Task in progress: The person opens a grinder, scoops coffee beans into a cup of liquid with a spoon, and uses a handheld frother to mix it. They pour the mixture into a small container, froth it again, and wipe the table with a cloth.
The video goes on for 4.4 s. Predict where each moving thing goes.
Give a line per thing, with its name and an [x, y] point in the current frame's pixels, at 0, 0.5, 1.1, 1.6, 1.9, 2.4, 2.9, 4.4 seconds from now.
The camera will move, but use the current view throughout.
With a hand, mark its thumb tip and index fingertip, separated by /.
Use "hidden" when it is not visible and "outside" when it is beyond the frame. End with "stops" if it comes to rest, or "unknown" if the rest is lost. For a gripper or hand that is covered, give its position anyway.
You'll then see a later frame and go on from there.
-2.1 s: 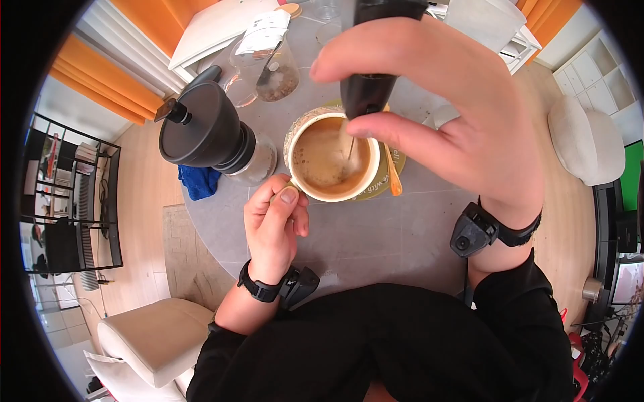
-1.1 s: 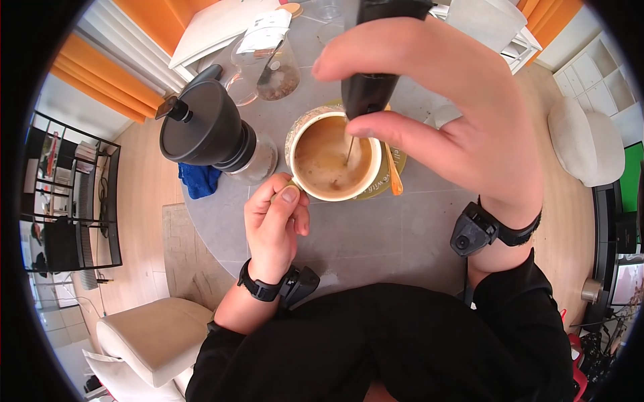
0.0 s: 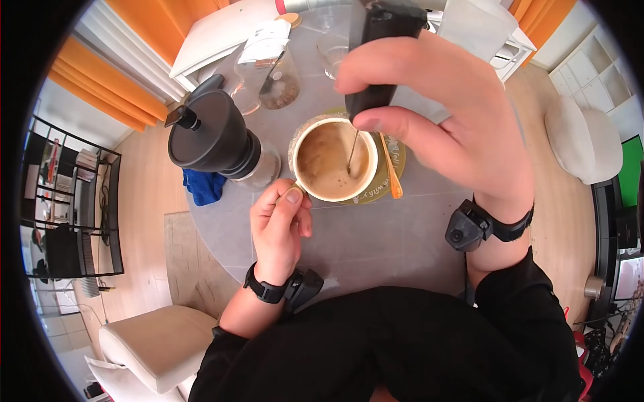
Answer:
black handheld milk frother: [380, 62] [492, 106] [485, 214] [497, 200] [498, 164] [497, 176] stops
patterned ceramic cup: [334, 159] [330, 156] [327, 156] [332, 157] [332, 158] [334, 158] [337, 158] [461, 122]
ribbed clear glass: hidden [441, 143] [441, 143] [441, 143] [441, 143] [446, 140] [443, 180] [462, 188]
white coffee filter cup: hidden [486, 86] [486, 86] [486, 86] [486, 86] [486, 86] [486, 86] [466, 167]
left hand: [291, 192]/[303, 202] [290, 187]/[299, 203] [289, 185]/[298, 204] [289, 186]/[300, 204] [288, 184]/[299, 205] [291, 184]/[300, 205] [290, 184]/[299, 205] [407, 160]/[410, 180]
right hand: [366, 124]/[346, 85] [475, 134]/[523, 71] [465, 228]/[502, 207] [480, 212]/[506, 201] [490, 170]/[507, 164] [440, 166]/[468, 112] [442, 207]/[468, 141] [452, 197]/[487, 129]

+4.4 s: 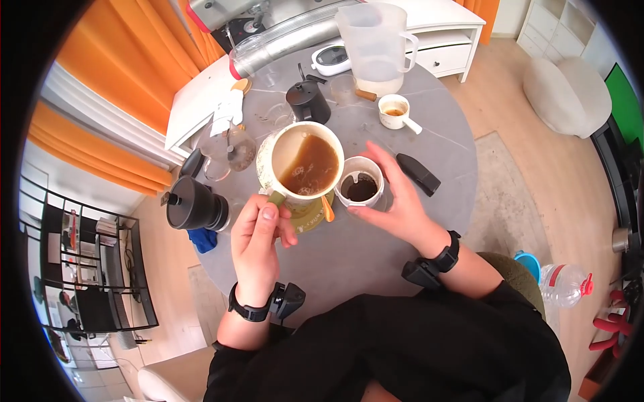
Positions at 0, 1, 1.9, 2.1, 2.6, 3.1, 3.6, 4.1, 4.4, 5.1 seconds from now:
black handheld milk frother: [418, 174] [418, 174] [418, 174] [418, 174] [418, 174] [418, 174] [418, 174] [416, 168] [481, 155] [362, 141]
patterned ceramic cup: [302, 162] [329, 157] [321, 143] [301, 155] [277, 192] [283, 192] stops
ribbed clear glass: [362, 201] [368, 203] [364, 206] [363, 204] [359, 208] [360, 208] [358, 208] [358, 208] [355, 207] [354, 212]
left hand: [263, 204]/[281, 213] [327, 218]/[313, 211] [298, 185]/[297, 190] [253, 178]/[269, 196] [248, 210]/[259, 226] [259, 211]/[269, 224] [264, 207]/[258, 212] [363, 222]/[344, 157] [362, 218]/[353, 162] [364, 213]/[356, 165]
right hand: [353, 211]/[369, 143] [351, 210]/[373, 143] [351, 209]/[371, 142] [351, 211]/[370, 143] [351, 212]/[365, 145] [353, 211]/[367, 147] [364, 202]/[382, 137] [420, 183]/[428, 164] [489, 172]/[492, 136] [363, 172]/[357, 110]

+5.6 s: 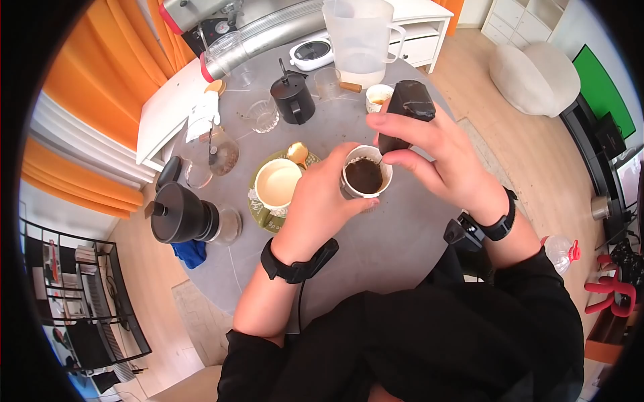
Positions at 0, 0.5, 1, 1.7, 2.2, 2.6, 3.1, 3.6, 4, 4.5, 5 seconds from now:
black handheld milk frother: [404, 115] [402, 119] [400, 122] [398, 124] [394, 130] [394, 129] [392, 132] [443, 123] [479, 138] [468, 157] [483, 152]
right hand: [389, 159]/[364, 122] [387, 163]/[362, 128] [385, 169]/[359, 138] [385, 172]/[359, 141] [382, 176]/[355, 150] [379, 176]/[357, 150] [376, 178]/[356, 155] [408, 165]/[421, 126] [458, 167]/[478, 133] [460, 172]/[499, 115] [479, 159]/[492, 128]

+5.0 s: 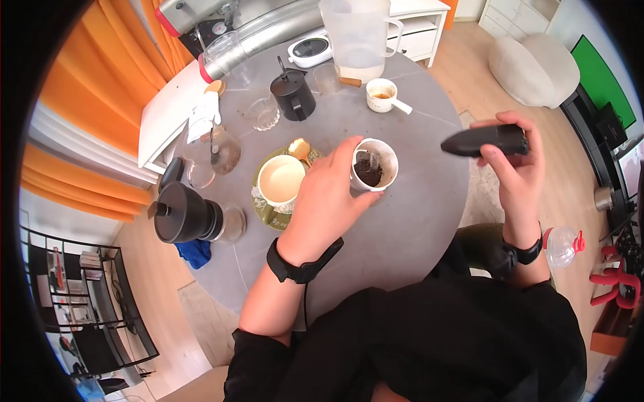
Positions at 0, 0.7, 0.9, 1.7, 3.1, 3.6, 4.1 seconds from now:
black handheld milk frother: [485, 141] [500, 89] [447, 56] [402, 42] [412, 131] [395, 138] [395, 138]
left hand: [376, 192]/[362, 143] [377, 189]/[358, 143] [380, 190]/[356, 144] [378, 190]/[354, 143] [368, 193]/[351, 145] [342, 194]/[323, 141] [270, 175]/[275, 147]
right hand: [482, 147]/[493, 116] [505, 85]/[506, 68] [438, 55]/[446, 31] [391, 47]/[389, 29] [411, 139]/[427, 124] [371, 186]/[367, 123] [360, 192]/[355, 134]

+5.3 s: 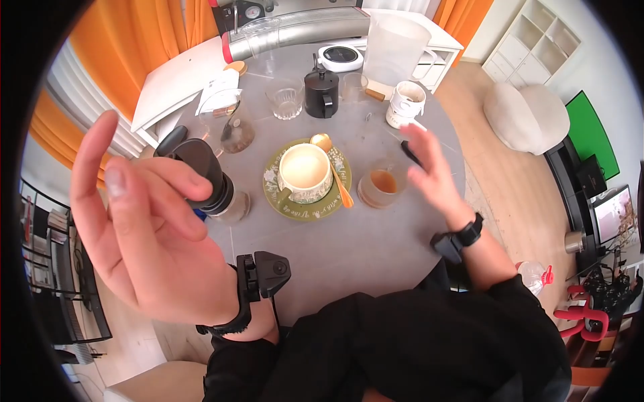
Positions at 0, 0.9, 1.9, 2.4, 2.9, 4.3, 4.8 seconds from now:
ribbed clear glass: [380, 185] [339, 136] [310, 128] [362, 126] [379, 144] stops
left hand: [114, 171]/[125, 119] [56, 279]/[49, 250] [206, 107]/[204, 104] [217, 128]/[216, 91] [291, 215]/[278, 197] [281, 192]/[279, 185] [162, 229]/[147, 203]
right hand: [401, 169]/[417, 120] [343, 162]/[340, 110] [323, 139]/[294, 134] [351, 146]/[362, 102] [372, 160]/[382, 124] [345, 175]/[345, 156] [354, 175]/[352, 150]

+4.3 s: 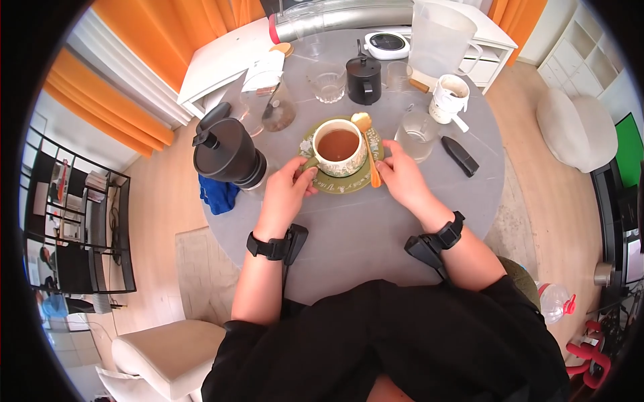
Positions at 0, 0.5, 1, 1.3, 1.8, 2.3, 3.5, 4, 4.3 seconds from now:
ribbed clear glass: [417, 135] [417, 135] [417, 135] [417, 135] [417, 135] [417, 135] [356, 200] [286, 267] [294, 272]
blue cloth: [218, 194] [218, 194] [187, 250] [283, 245] [242, 246] [214, 263] [443, 181] [407, 137] [400, 125]
left hand: [313, 172]/[312, 165] [196, 195]/[184, 171] [186, 241]/[168, 224] [280, 247]/[279, 216] [242, 250]/[241, 229] [214, 269]/[200, 240] [379, 235]/[359, 146] [305, 296]/[271, 233] [309, 301]/[282, 241]
right hand: [379, 163]/[382, 144] [385, 164]/[386, 138] [414, 188]/[415, 167] [403, 209]/[400, 193] [408, 215]/[403, 204] [418, 205]/[415, 194] [437, 172]/[445, 131] [402, 124]/[406, 103] [394, 127]/[384, 105]

